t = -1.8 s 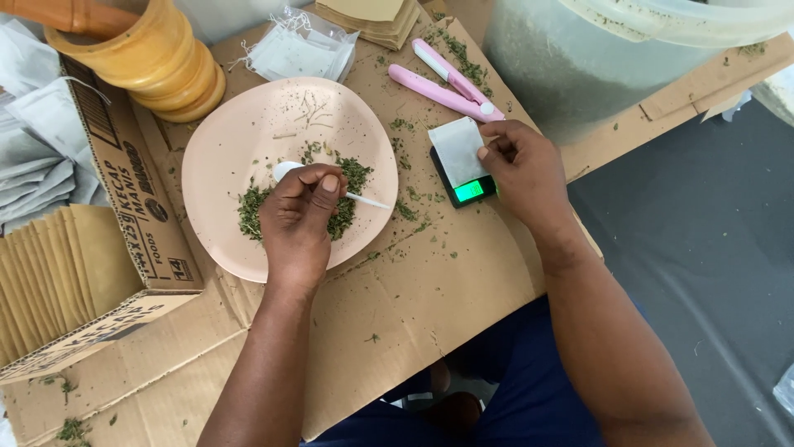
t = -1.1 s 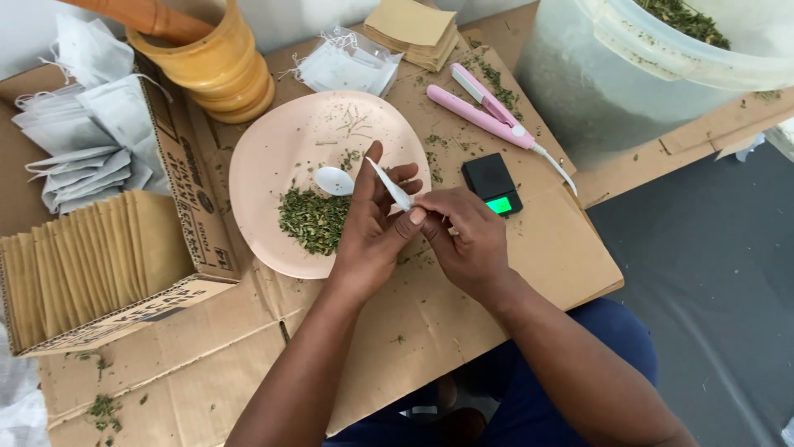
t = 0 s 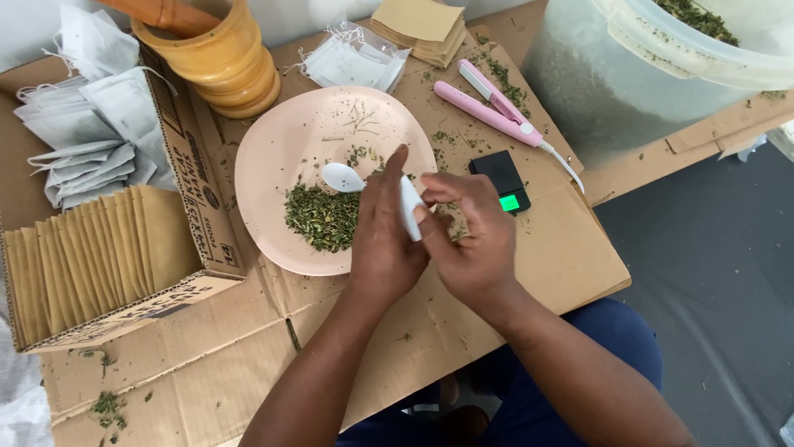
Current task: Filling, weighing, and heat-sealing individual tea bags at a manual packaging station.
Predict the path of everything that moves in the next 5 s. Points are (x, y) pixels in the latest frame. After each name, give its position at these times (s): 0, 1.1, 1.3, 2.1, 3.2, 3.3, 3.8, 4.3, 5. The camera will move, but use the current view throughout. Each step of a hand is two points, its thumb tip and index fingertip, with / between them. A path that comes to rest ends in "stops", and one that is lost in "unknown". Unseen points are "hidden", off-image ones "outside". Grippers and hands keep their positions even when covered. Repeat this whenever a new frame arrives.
filled white tea bag: (411, 207) (393, 186) (387, 184) (375, 181) (387, 190) stops
pink heat-sealing iron: (491, 109) (488, 106) (484, 104) (427, 159) (425, 172) stops
left hand: (439, 220)/(397, 149) (387, 180)/(393, 180) (379, 177)/(385, 177) (373, 178)/(378, 170) (387, 188)/(388, 172) (388, 186)/(389, 172) (388, 186)/(389, 169) (388, 187)/(390, 172) (375, 187)/(370, 155)
right hand: (419, 207)/(424, 177) (504, 137)/(506, 112) (500, 130)/(500, 102) (436, 191)/(438, 130) (437, 194)/(438, 150) stops

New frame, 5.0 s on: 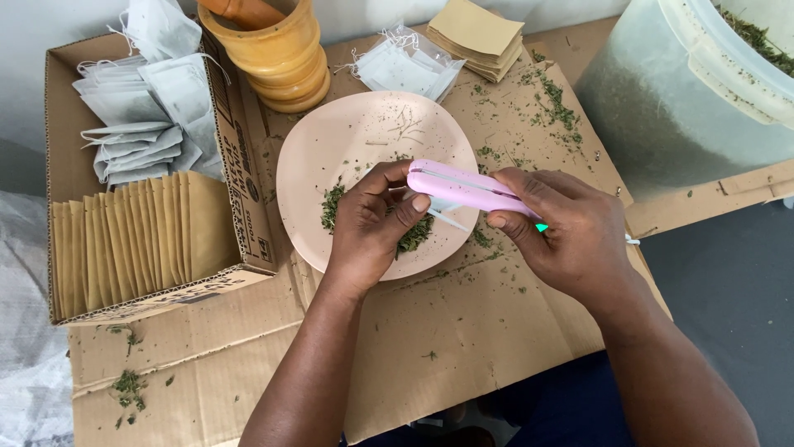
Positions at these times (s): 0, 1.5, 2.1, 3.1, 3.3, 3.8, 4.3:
left hand: (424, 199)/(421, 165) (443, 210)/(439, 202) (444, 210)/(442, 200) stops

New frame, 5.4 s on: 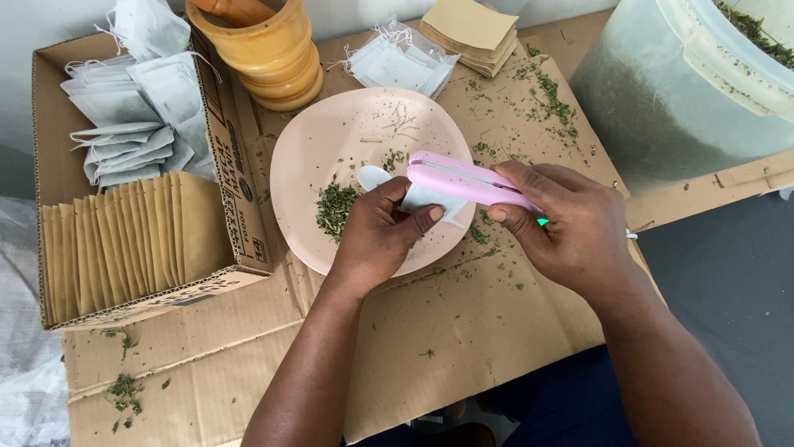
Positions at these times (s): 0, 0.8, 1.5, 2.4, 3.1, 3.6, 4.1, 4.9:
filled white tea bag: (435, 199) (436, 199) (436, 199) (435, 199) (435, 199) (436, 199) (437, 183) (436, 180)
pink heat-sealing iron: (480, 185) (479, 185) (479, 185) (480, 185) (480, 185) (482, 183) (547, 127) (535, 131)
right hand: (495, 207)/(497, 167) (495, 207)/(496, 171) (496, 207)/(497, 168) (494, 206)/(497, 168) (495, 206)/(497, 169) (496, 213)/(500, 158) (551, 144)/(565, 116) (516, 157)/(519, 126)

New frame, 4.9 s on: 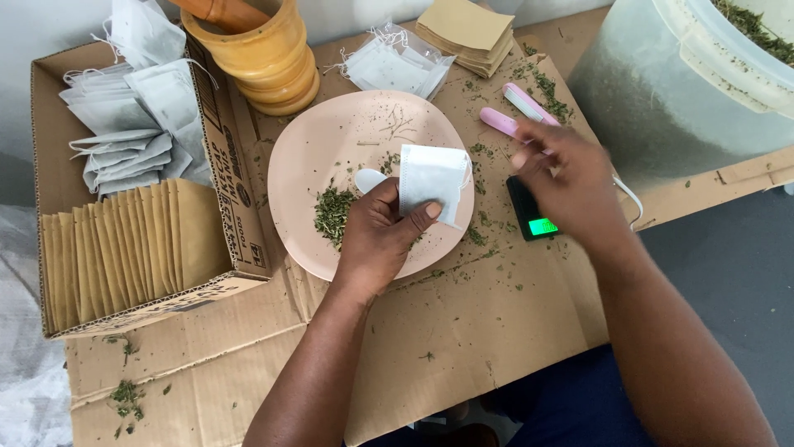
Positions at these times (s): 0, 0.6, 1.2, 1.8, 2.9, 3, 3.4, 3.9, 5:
filled white tea bag: (432, 184) (442, 189) (425, 207) (349, 278) (334, 274) (341, 272) stops
brown paper envelope: (464, 22) (464, 22) (464, 22) (464, 22) (464, 22) (463, 18) (463, 20) (466, 19) (410, 179)
left hand: (439, 205)/(433, 195) (449, 209)/(442, 196) (420, 213)/(420, 198) (338, 291)/(335, 288) (355, 256)/(324, 223) (386, 202)/(363, 166) (461, 125)/(445, 91) (471, 135)/(458, 107) (407, 187)/(388, 169)
right hand: (513, 158)/(517, 127) (477, 195)/(471, 179) (450, 205)/(453, 199) (392, 242)/(385, 232) (502, 54)/(485, 30) (495, 55)/(479, 29) (491, 64)/(472, 50) (493, 44)/(485, 40) (423, 180)/(420, 144)

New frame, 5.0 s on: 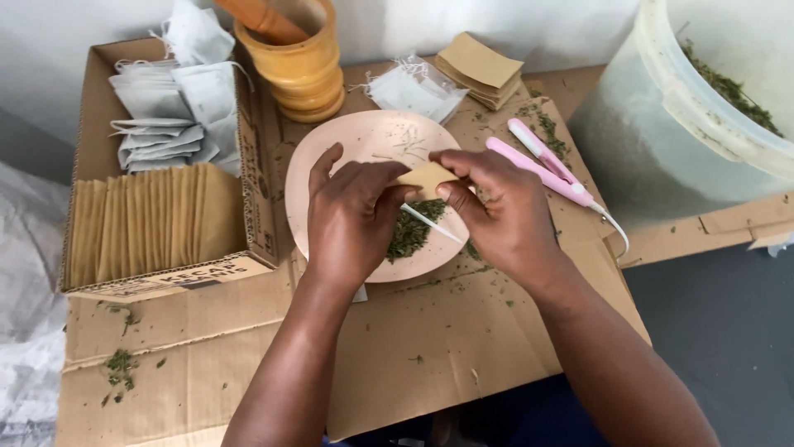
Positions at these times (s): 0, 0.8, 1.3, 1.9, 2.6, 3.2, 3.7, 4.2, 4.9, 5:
brown paper envelope: (426, 179) (397, 197) (390, 172) (397, 159) (391, 159) (396, 149) (376, 157) (397, 201) (399, 211) (399, 214)
left hand: (420, 190)/(405, 172) (411, 213)/(391, 181) (413, 208)/(394, 183) (399, 211)/(389, 189) (402, 213)/(395, 189) (406, 204)/(392, 176) (405, 220)/(390, 193) (375, 219)/(371, 208) (371, 223)/(372, 210) (365, 224)/(366, 214)
right hand: (435, 184)/(437, 150) (419, 199)/(419, 179) (427, 199)/(422, 200) (420, 200)/(417, 196) (416, 208)/(413, 189) (437, 206)/(420, 207) (423, 209)/(416, 213) (428, 205)/(426, 208) (412, 230)/(436, 236) (415, 234)/(442, 235)

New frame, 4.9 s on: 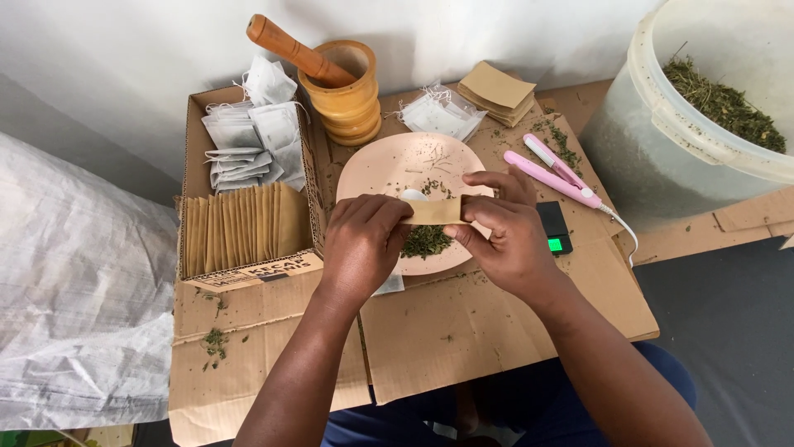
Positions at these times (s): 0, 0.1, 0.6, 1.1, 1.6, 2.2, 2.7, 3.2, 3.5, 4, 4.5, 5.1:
brown paper envelope: (431, 211) (430, 213) (427, 228) (429, 255) (429, 231) (419, 202) (415, 188) (414, 197) (417, 204) (417, 203) (418, 207) (422, 207)
left hand: (408, 223)/(409, 212) (403, 224)/(404, 216) (390, 240)/(392, 233) (390, 263)/(396, 254) (389, 236)/(397, 225) (391, 211)/(402, 193) (381, 197)/(400, 167) (398, 214)/(424, 162) (401, 222)/(427, 170) (390, 222)/(414, 166) (394, 227)/(420, 168) (409, 230)/(430, 172)
right hand: (441, 226)/(460, 230) (443, 228)/(464, 229) (447, 241)/(467, 244) (441, 273)/(459, 270) (441, 258)/(470, 256) (422, 227)/(445, 224) (417, 208)/(433, 215) (418, 215)/(422, 218) (431, 215)/(428, 224) (445, 217)/(429, 223) (448, 219)/(438, 231) (443, 224)/(440, 233)

